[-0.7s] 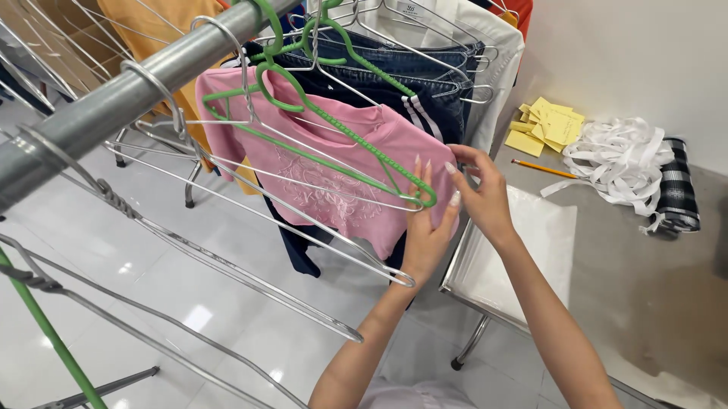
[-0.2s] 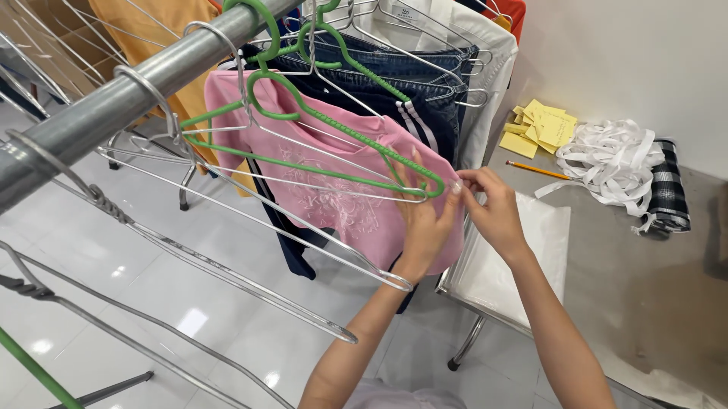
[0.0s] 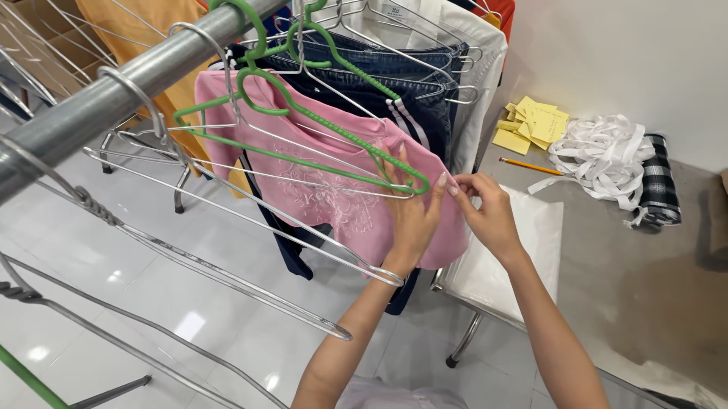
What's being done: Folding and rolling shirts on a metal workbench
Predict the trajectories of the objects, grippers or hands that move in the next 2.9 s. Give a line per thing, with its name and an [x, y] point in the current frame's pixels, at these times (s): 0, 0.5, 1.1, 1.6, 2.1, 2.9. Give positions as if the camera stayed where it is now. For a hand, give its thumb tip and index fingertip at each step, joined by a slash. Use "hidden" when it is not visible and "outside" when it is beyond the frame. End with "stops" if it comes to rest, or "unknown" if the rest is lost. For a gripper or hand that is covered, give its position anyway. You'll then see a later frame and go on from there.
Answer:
pink embroidered t-shirt: [339, 173] [353, 176] [337, 195] [346, 233] [405, 338] outside
left hand: [445, 178]/[403, 146] [451, 173]/[436, 171] [433, 204]/[427, 195] [386, 207]/[372, 196] [398, 261]/[386, 241] outside
right hand: [451, 190]/[450, 183] [475, 220]/[466, 204] [443, 255]/[439, 252] [425, 258]/[421, 255] [403, 291]/[406, 270] outside

